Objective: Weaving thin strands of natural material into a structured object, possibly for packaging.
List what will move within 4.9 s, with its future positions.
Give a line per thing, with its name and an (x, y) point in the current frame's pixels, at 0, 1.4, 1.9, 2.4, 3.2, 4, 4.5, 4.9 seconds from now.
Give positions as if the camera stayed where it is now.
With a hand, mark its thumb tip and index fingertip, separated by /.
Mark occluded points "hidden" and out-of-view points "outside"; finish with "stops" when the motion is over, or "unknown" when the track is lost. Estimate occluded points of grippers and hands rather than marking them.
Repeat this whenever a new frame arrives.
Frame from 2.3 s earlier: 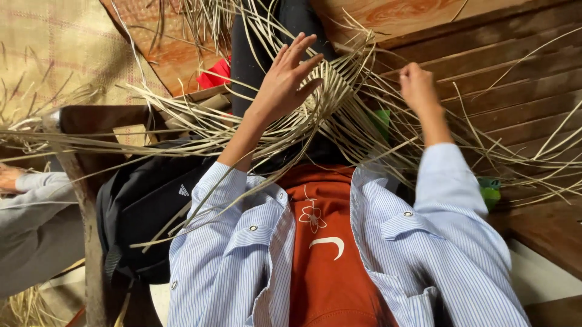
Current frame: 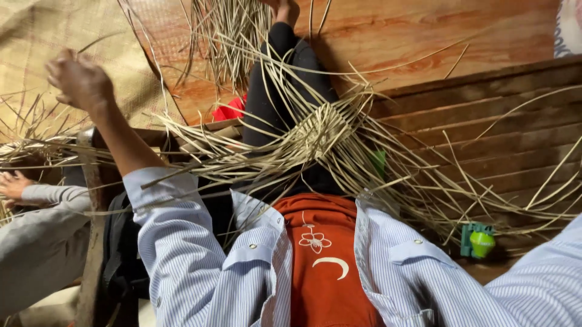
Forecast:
flat bamboo scraper: (214, 140) (214, 140) (220, 135) (182, 77) (283, 57) (289, 58) (291, 59) (274, 57)
single long straw strand: hidden (254, 52) (303, 58) (300, 56) (288, 61) (327, 57) (298, 64) (316, 67)
left hand: (83, 53)/(60, 48) (129, 56)/(135, 56) (220, 122)/(219, 123) (182, 69)/(168, 57) (292, 60)/(290, 34) (289, 55)/(295, 49) (293, 59)/(304, 65) (279, 50)/(293, 37)
right hand: (502, 13)/(499, 15) (331, 41)/(328, 38) (324, 30)/(329, 34) (319, 33)/(318, 28) (302, 64)/(304, 78) (341, 17)/(335, 27) (307, 68)/(303, 72) (340, 55)/(339, 66)

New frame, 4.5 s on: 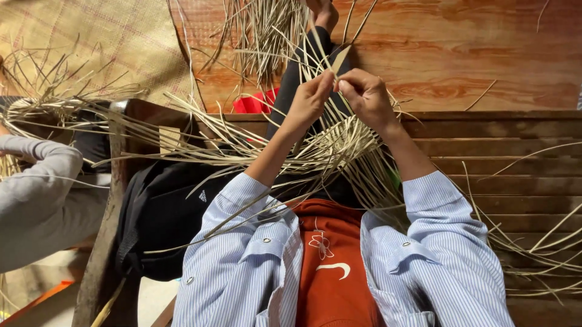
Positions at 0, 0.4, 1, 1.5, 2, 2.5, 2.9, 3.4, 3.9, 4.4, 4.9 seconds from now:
flat bamboo scraper: (329, 74) (317, 72) (153, 68) (344, 99) (348, 76) (318, 69) (329, 68) (344, 83) (343, 81) (179, 99) (241, 105)
single long straw strand: (334, 80) (350, 87) (372, 75) (394, 64) (350, 89) (368, 67) (308, 66) (351, 85) (368, 90) (378, 73) (386, 60)
left hand: (330, 75)/(337, 82) (321, 65)/(336, 55) (156, 53)/(170, 40) (350, 79)/(353, 105) (346, 72)/(359, 80) (319, 64)/(326, 47) (338, 76)/(326, 51) (346, 89)/(347, 68) (345, 90)/(341, 65) (173, 100)/(196, 96) (231, 93)/(224, 89)
right hand: (342, 86)/(337, 89) (373, 78)/(370, 88) (453, 90)/(449, 89) (375, 68)/(370, 62) (359, 82)/(355, 82) (435, 65)/(415, 61) (371, 82)/(357, 75) (373, 75)/(369, 75) (370, 99)/(361, 93) (444, 77)/(440, 77) (424, 69)/(417, 70)

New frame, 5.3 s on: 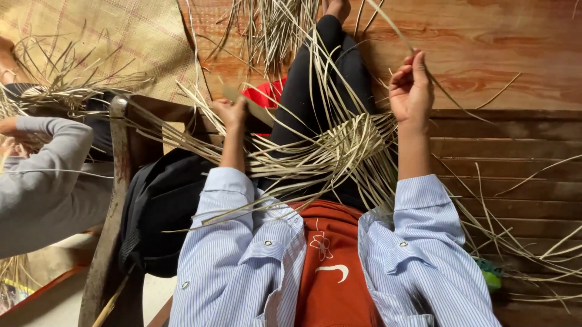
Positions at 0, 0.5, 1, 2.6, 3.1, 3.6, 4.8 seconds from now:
single long straw strand: (393, 27) (332, 84) (281, 139) (374, 65) (343, 119) (388, 151) (406, 125)
left hand: (242, 98)/(226, 100) (330, 83)/(336, 71) (27, 244)/(80, 222) (331, 115)/(331, 125) (272, 154)/(276, 158) (257, 197)/(269, 193) (262, 140)/(264, 140)
right hand: (425, 56)/(417, 52) (339, 75)/(332, 80) (442, 77)/(435, 78) (439, 19)/(438, 1) outside outside unknown

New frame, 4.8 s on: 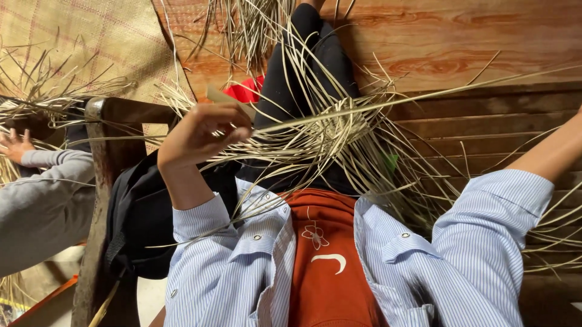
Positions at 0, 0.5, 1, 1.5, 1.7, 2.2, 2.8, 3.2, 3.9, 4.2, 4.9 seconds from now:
single long straw strand: (391, 103) (326, 82) (301, 36) (378, 70) (458, 100) (413, 131) (424, 126) (425, 135) (431, 130) stops
left hand: (247, 132)/(249, 132) (250, 91)/(248, 80) (296, 72)/(298, 47) (352, 76)/(354, 73) (303, 49)/(301, 48) (373, 97)/(363, 97) (357, 88)/(350, 93) (356, 102)/(360, 82) (357, 110)/(359, 106) stops

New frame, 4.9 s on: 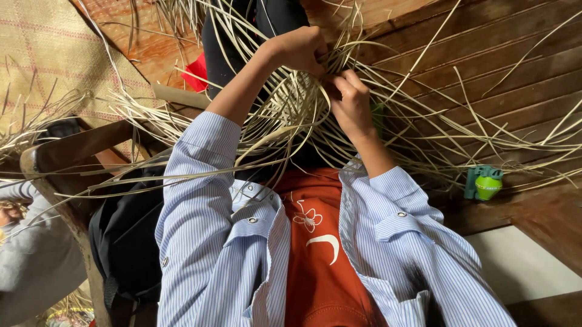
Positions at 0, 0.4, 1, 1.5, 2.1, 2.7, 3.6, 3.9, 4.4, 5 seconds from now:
partly woven straw piece: (301, 94) (299, 96) (297, 96) (296, 98) (295, 102) (295, 101) (294, 101) (293, 101) (292, 101) (293, 106)
single long straw strand: (411, 71) (411, 72) (411, 73) (411, 72) (412, 72) (384, 115) (340, 183) (386, 202) (367, 139) (358, 117)
left hand: (319, 76)/(319, 68) (321, 72)/(320, 66) (316, 75)/(322, 69) (316, 78)/(321, 68) (322, 84)/(331, 63) (317, 82)/(331, 57) (322, 84)/(332, 59) (319, 83)/(329, 60) (315, 82)/(330, 50) (319, 88)/(332, 61)
right hand: (328, 87)/(325, 81) (331, 90)/(327, 79) (326, 82)/(325, 77) (319, 81)/(320, 79) (328, 66)/(327, 67) unknown

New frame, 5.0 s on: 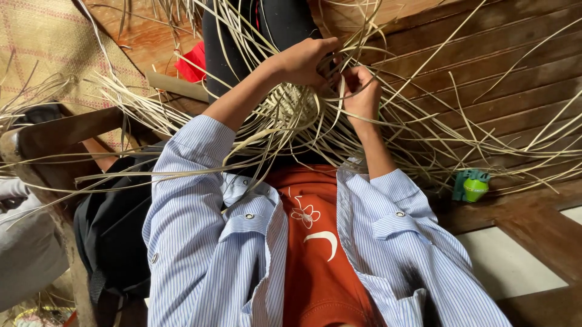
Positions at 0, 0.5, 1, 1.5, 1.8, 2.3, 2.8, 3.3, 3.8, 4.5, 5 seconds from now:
single long straw strand: (359, 117) (350, 99) (347, 124) (358, 104) (356, 112) (356, 116) (351, 124) (347, 124) (351, 115) (351, 120) (339, 105)
left hand: (322, 86)/(336, 60) (325, 80)/(334, 59) (321, 82)/(335, 56) (323, 86)/(339, 56) (321, 85)/(334, 61) (325, 81)/(335, 61) (326, 80)/(337, 60) (321, 82)/(337, 59) (324, 86)/(331, 63) (317, 83)/(345, 32) (330, 80)/(346, 24)
right hand: (338, 80)/(341, 77) (329, 93)/(337, 77) (323, 102)/(339, 82) (348, 86)/(355, 70) (343, 85)/(360, 64) (342, 89)/(364, 68) (341, 92)/(357, 74) (332, 98)/(334, 86) (326, 97)/(336, 86) (332, 89)/(332, 75) (331, 83)/(328, 71)

